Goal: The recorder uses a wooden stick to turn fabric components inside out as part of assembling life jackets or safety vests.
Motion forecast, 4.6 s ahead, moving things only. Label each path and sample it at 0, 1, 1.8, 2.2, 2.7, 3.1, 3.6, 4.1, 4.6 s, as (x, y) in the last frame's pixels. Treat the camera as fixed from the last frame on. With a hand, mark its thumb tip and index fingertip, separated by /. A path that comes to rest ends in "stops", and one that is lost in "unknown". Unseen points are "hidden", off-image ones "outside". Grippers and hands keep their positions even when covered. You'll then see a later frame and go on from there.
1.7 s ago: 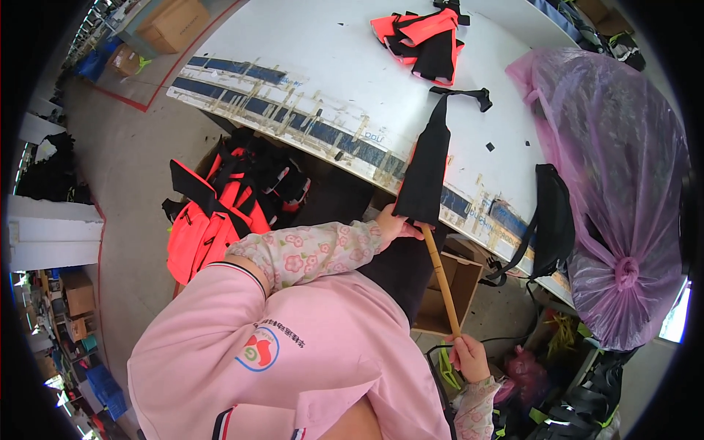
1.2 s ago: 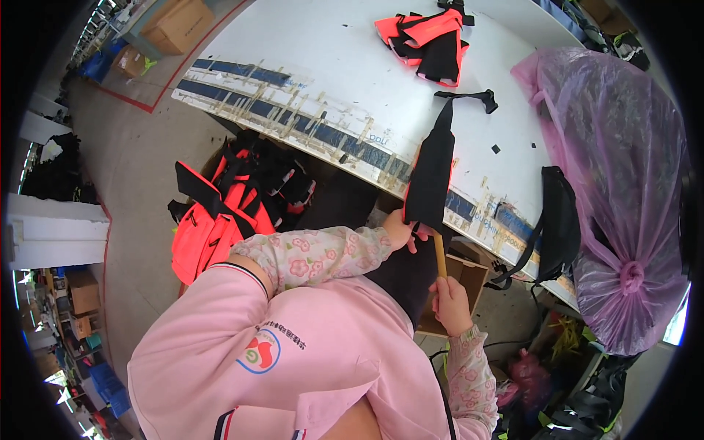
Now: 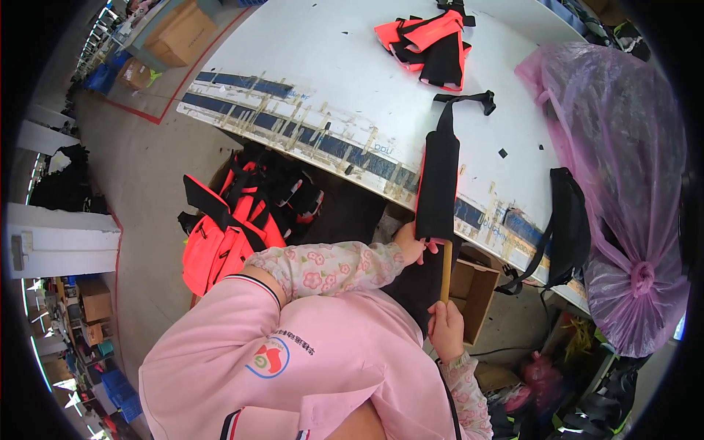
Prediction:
wooden stick: (447, 267) (441, 250) (451, 258) (430, 244) (440, 263) (439, 242) (433, 241) (491, 208) (518, 185)
black and orange fabric sleeve with strap: (439, 185) (440, 192) (436, 191) (432, 186) (434, 180) (443, 185) (433, 183) (389, 104) (429, 158)
left hand: (425, 236)/(437, 232) (432, 241)/(438, 235) (428, 239)/(433, 244) (431, 236)/(437, 234) (431, 220)/(439, 230) (429, 228)/(434, 234) (427, 223)/(434, 232) (393, 147)/(403, 154) (412, 198)/(416, 207)
right hand: (441, 304)/(432, 314) (438, 262)/(428, 272) (451, 275)/(447, 290) (434, 249)/(425, 263) (438, 296)/(426, 308) (435, 247)/(423, 258) (435, 249)/(422, 261) (491, 270)/(493, 272) (606, 231)/(605, 229)

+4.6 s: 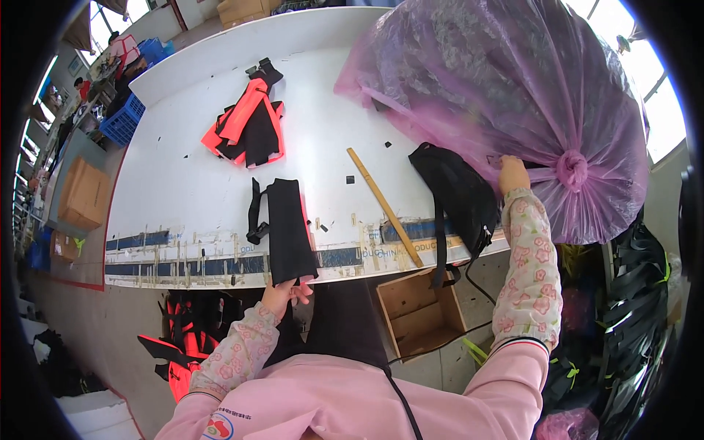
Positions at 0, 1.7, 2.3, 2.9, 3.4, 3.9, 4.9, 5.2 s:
black and orange fabric sleeve with strap: (289, 230) (290, 229) (280, 215) (292, 210) (306, 200) (301, 215) (308, 240) (308, 240)
grey foam pad: hidden (383, 216) (344, 255) (272, 298) (276, 303) (303, 292) hidden hidden
left hand: (294, 272)/(305, 276) (300, 272)/(309, 271) (296, 247)/(308, 247) (309, 246)/(323, 241) (320, 233)/(327, 230) (314, 251)/(323, 250) (324, 281)/(334, 279) (326, 290)/(333, 284)
right hand: (503, 163)/(502, 162) (433, 225)/(410, 206) (436, 241)/(409, 219) (346, 285)/(274, 300) (318, 317)/(266, 329) (331, 302)/(306, 282) (331, 296)/(324, 286) (328, 302)/(326, 297)

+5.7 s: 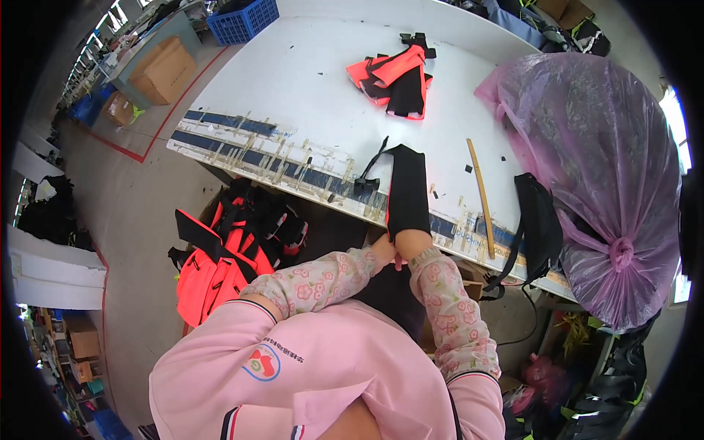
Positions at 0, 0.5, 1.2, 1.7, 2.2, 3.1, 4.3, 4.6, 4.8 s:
black and orange fabric sleeve with strap: (408, 192) (407, 195) (398, 186) (402, 185) (398, 201) (204, 285) (190, 259) stops
black and orange fabric sleeve with buckle strap: (397, 65) (397, 65) (397, 65) (397, 65) (397, 65) (397, 65) (402, 59) (444, 151) (431, 190)
left hand: (402, 238)/(408, 243) (398, 242)/(399, 247) (392, 232)/(396, 238) (378, 224)/(382, 232) (386, 231)/(386, 238) (180, 307)/(177, 306) (409, 58)/(400, 63) (423, 172)/(420, 169) (412, 235)/(409, 230)
right hand: (398, 262)/(403, 265) (388, 239)/(389, 247) (407, 230)/(403, 207) (387, 245)/(388, 217) (394, 181)/(408, 155) (440, 197)/(442, 185) (437, 203)/(440, 191) (445, 198)/(454, 185) (438, 195)/(447, 180)

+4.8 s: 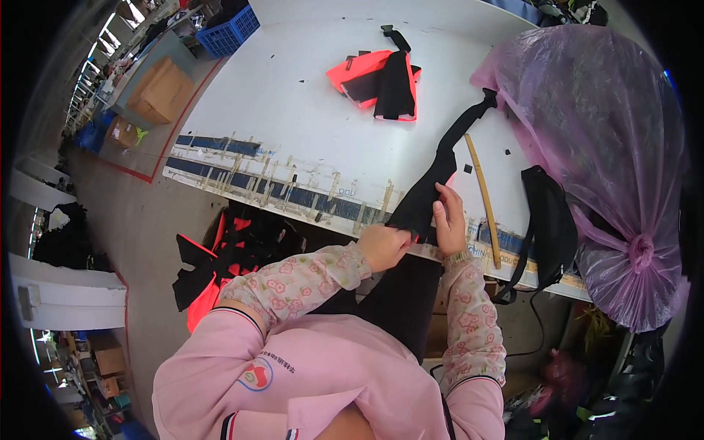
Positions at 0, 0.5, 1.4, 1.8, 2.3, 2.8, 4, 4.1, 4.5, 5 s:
wooden stick: (485, 198) (485, 198) (485, 198) (485, 198) (485, 198) (485, 198) (487, 190) (485, 190) (490, 196) (442, 313)
black and orange fabric sleeve with buckle strap: (422, 200) (400, 205) (398, 215) (398, 219) (398, 217) (396, 217) (403, 216) stops
left hand: (407, 249)/(403, 244) (384, 232)/(380, 216) (390, 249)/(398, 254) (390, 249)/(395, 249) (390, 249)/(399, 251) (397, 253)/(405, 250) (400, 249)/(411, 253) stops
right hand: (432, 205)/(442, 186) (405, 216)/(420, 188) (410, 251)/(411, 222) (409, 259)/(410, 225) (405, 258)/(409, 223) (387, 227)/(414, 191) (495, 242)/(498, 233) (496, 242)/(498, 237) (504, 241)/(508, 232) (468, 365)/(460, 372)

